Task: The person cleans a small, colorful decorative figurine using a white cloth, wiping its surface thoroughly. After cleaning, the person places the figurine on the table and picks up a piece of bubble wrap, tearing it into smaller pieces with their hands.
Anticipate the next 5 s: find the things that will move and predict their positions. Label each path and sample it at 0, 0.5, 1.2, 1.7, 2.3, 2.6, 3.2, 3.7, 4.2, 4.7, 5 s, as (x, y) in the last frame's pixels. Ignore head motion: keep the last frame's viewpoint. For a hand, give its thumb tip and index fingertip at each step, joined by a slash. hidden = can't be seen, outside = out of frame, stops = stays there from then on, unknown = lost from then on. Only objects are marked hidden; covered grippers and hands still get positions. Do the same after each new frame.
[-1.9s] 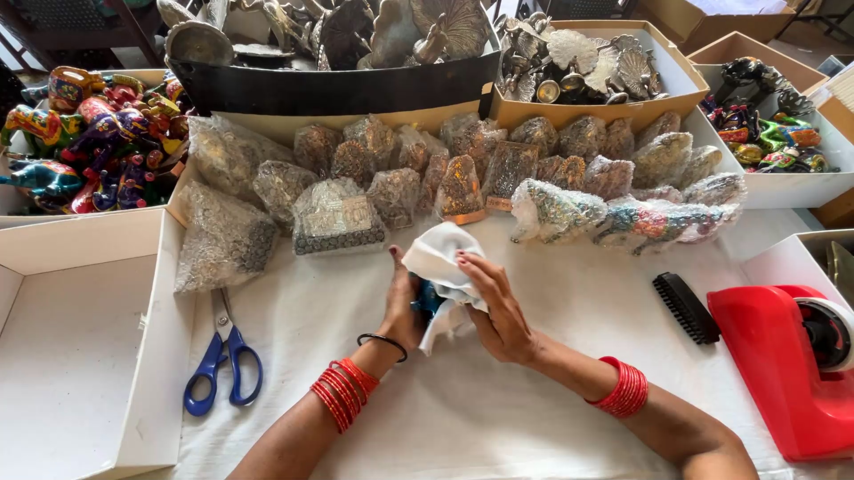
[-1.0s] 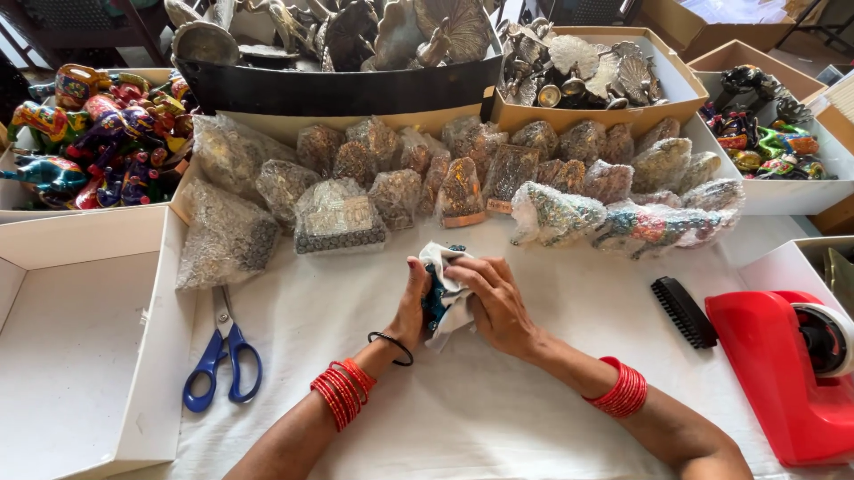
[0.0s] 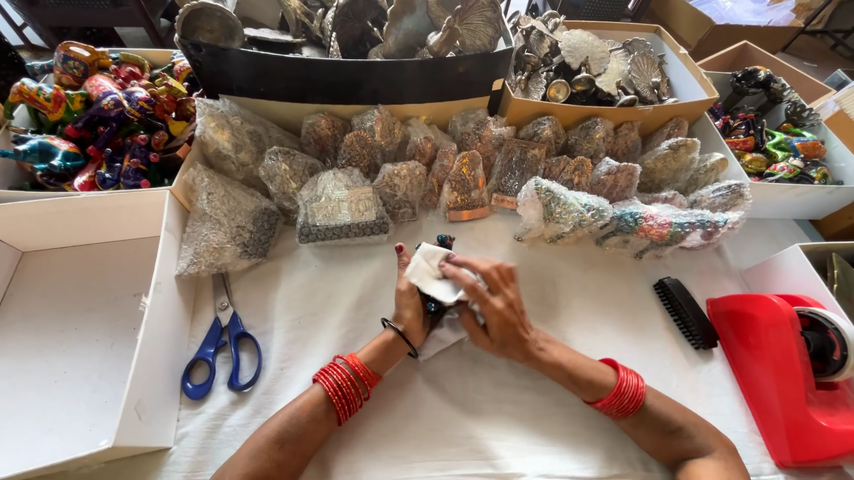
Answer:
teal painted camel figurine: (434, 296) (420, 255) (439, 315) (466, 277) (466, 318) (460, 311) (450, 294) (463, 273) (455, 262) (457, 264) (464, 271)
white cloth: (436, 283) (470, 279) (454, 291) (478, 284) (470, 294) (465, 296) (465, 310) (481, 308) (484, 273) (473, 287) (473, 301)
left hand: (396, 249)/(447, 252) (393, 246)/(406, 211) (425, 253)/(467, 254) (460, 289)/(461, 246) (460, 288)/(473, 266) (456, 275)/(465, 267) (459, 275)/(471, 283) (468, 276)/(463, 242) (471, 290)/(464, 242) (469, 296)/(470, 274) (454, 283)/(459, 252)
right hand: (458, 301)/(448, 269) (497, 259)/(503, 249) (471, 310)/(461, 278) (480, 292)/(489, 268) (469, 292)/(483, 277) (470, 288)/(465, 270) (470, 293)/(473, 279) (505, 253)/(484, 259) (488, 267)/(490, 243) (479, 294)/(482, 274) (491, 285)/(482, 262)

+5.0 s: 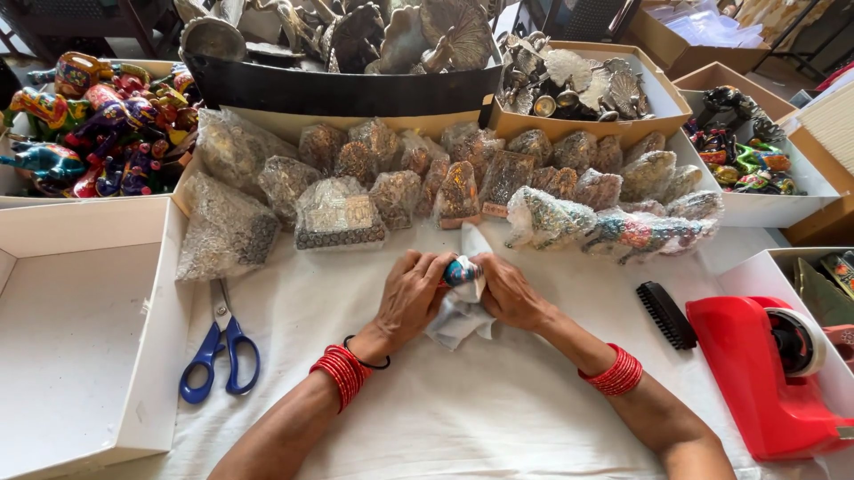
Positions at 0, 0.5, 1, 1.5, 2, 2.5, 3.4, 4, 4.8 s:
teal painted camel figurine: (456, 272) (444, 263) (450, 275) (412, 255) (437, 262) (431, 275) (428, 266) (427, 261) (433, 260)
white cloth: (464, 301) (469, 284) (470, 295) (468, 285) (462, 286) (459, 287) (462, 282) (475, 264) (469, 284)
left hand: (447, 283)/(452, 253) (454, 284)/(441, 235) (462, 290)/(452, 255) (415, 246)/(407, 246) (443, 265)/(435, 248) (429, 259)/(429, 257) (431, 254)/(432, 240) (413, 245)/(415, 235) (431, 251)/(423, 244)
right hand: (482, 285)/(473, 263) (479, 277)/(475, 261) (466, 296)/(470, 267) (483, 259)/(491, 240) (462, 297)/(458, 278) (462, 284)/(457, 271) (464, 284)/(455, 273) (444, 320)/(445, 297) (495, 272)/(491, 270)

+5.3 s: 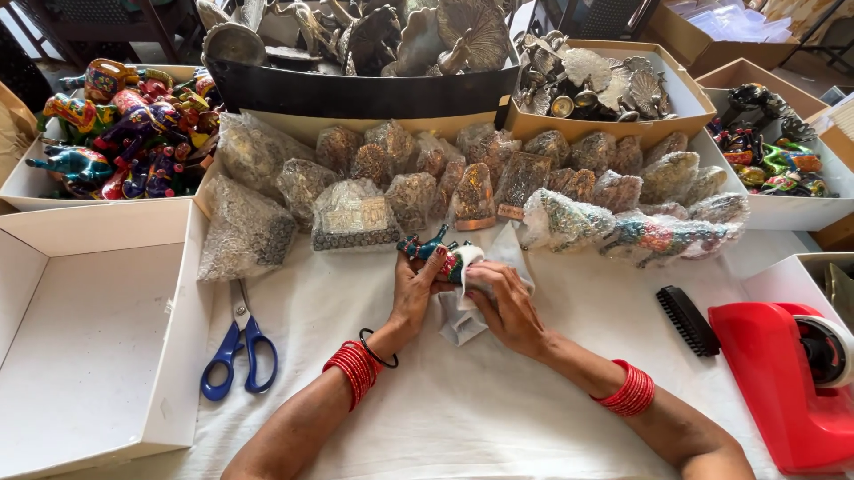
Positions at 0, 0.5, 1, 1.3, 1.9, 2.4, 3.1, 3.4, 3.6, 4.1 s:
teal painted camel figurine: (443, 260) (449, 263) (446, 258) (454, 263) (452, 265) (456, 262) (460, 279) (444, 272) (440, 278) (436, 264)
white cloth: (478, 283) (473, 295) (481, 289) (479, 291) (482, 291) (493, 284) (501, 275) (501, 278) (498, 276) (490, 279)
left hand: (437, 251)/(431, 246) (444, 257)/(439, 244) (436, 249)/(436, 244) (445, 255)/(450, 252) (438, 253)/(446, 237) (440, 253)/(453, 246) (445, 262)/(466, 256) (425, 259)/(457, 250) (414, 250)/(448, 236) (410, 242)/(446, 238)
right hand: (469, 294)/(472, 274) (473, 292)/(478, 279) (497, 268)/(499, 262) (488, 284)/(486, 273) (484, 291)/(494, 271) (505, 251)/(501, 248) (505, 281)/(487, 248) (444, 343)/(459, 267) (443, 334)/(454, 265) (443, 366)/(436, 293)

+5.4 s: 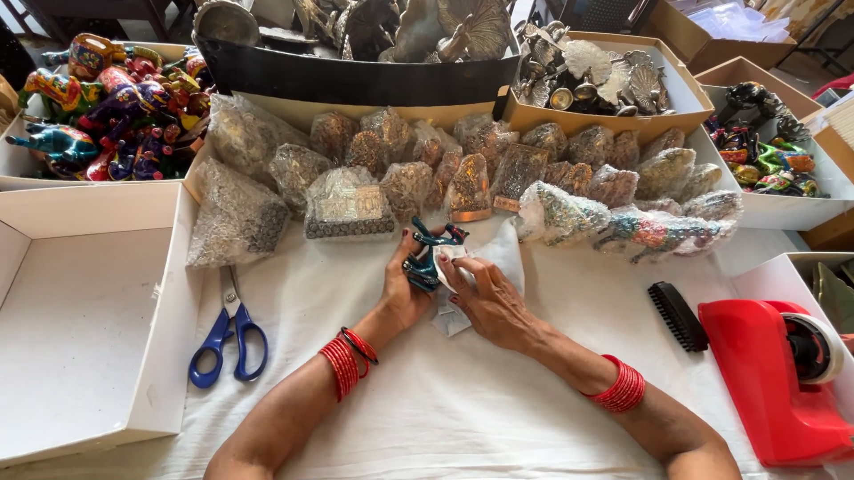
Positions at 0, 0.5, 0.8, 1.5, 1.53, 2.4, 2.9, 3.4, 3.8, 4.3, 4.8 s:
teal painted camel figurine: (428, 260) (433, 262) (421, 253) (426, 259) (427, 259) (460, 274) (450, 265) (464, 280) (458, 274) (454, 272) (441, 262)
white cloth: (486, 268) (489, 266) (479, 275) (479, 265) (479, 265) (484, 276) (471, 279) (481, 263) stops
left hand: (404, 229)/(442, 228) (413, 233)/(453, 234) (384, 227)/(428, 218) (411, 236)/(445, 233) (413, 237)/(444, 233) (479, 286)/(460, 234) (469, 276)/(426, 215) (489, 303)/(460, 242) (483, 293)/(447, 229) (481, 291)/(444, 229) (441, 251)/(439, 241)
right hand: (451, 301)/(442, 261) (466, 299)/(434, 276) (467, 280)/(455, 264) (467, 292)/(448, 260) (470, 286)/(457, 256) (499, 253)/(500, 245) (478, 281)/(474, 250) (485, 271)/(488, 244) (487, 267)/(494, 250) (486, 268)/(491, 252) (498, 262)/(504, 233)

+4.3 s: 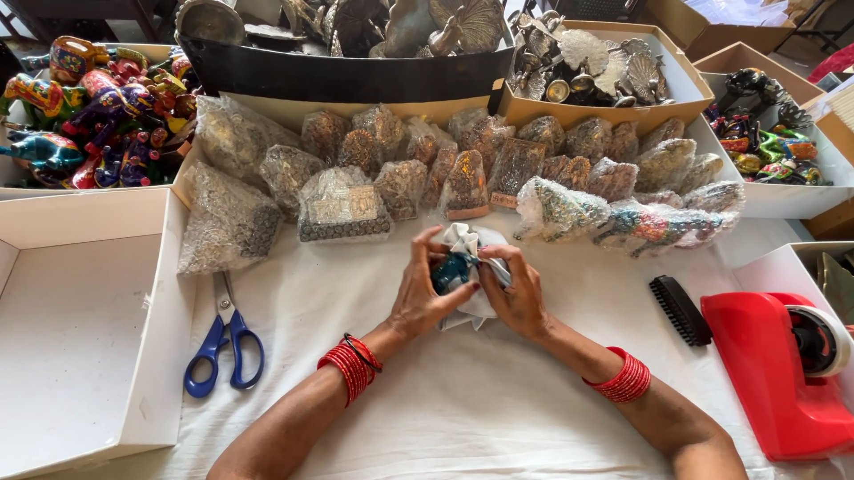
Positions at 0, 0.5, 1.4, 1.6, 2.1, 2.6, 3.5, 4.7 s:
teal painted camel figurine: (451, 271) (438, 261) (448, 265) (440, 257) (442, 267) (443, 265) (437, 255) (438, 273)
white cloth: (478, 269) (475, 263) (475, 275) (476, 264) (484, 262) (477, 258) (486, 260) (487, 254)
left hand: (478, 289)/(440, 227) (437, 249)/(436, 239) (455, 261)/(452, 248) (417, 233)/(442, 230) (416, 235)/(448, 245) (414, 232)/(448, 242) (406, 232)/(444, 232) (416, 236)/(441, 232)
right hand: (483, 266)/(488, 250) (495, 260)/(501, 230) (476, 273)/(462, 249) (466, 282)/(443, 267) (487, 266)/(463, 242) (491, 262)/(469, 233) (460, 283)/(436, 273) (481, 281)/(452, 252)

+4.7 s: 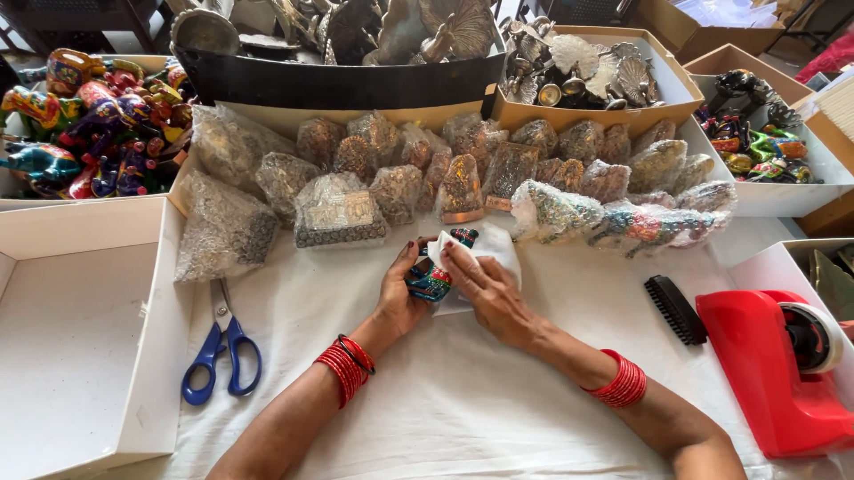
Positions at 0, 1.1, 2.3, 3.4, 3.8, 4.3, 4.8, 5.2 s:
teal painted camel figurine: (432, 277) (435, 272) (433, 276) (437, 280) (446, 263) (448, 259) (436, 255) (458, 257)
white cloth: (480, 257) (473, 262) (471, 264) (471, 268) (473, 272) (471, 273) (461, 278) (446, 277)
left hand: (410, 242)/(434, 237) (414, 243)/(433, 249) (414, 243)/(434, 250) (428, 255)/(434, 251) (428, 251)/(434, 251) (429, 253)/(428, 255) (423, 248)/(428, 250) (422, 253)/(452, 256)
right hand: (475, 284)/(445, 256) (484, 277)/(465, 242) (469, 283)/(447, 258) (471, 295)/(444, 269) (439, 320)/(413, 309) (441, 329)/(411, 317) (464, 302)/(454, 283) (463, 287)/(443, 268)

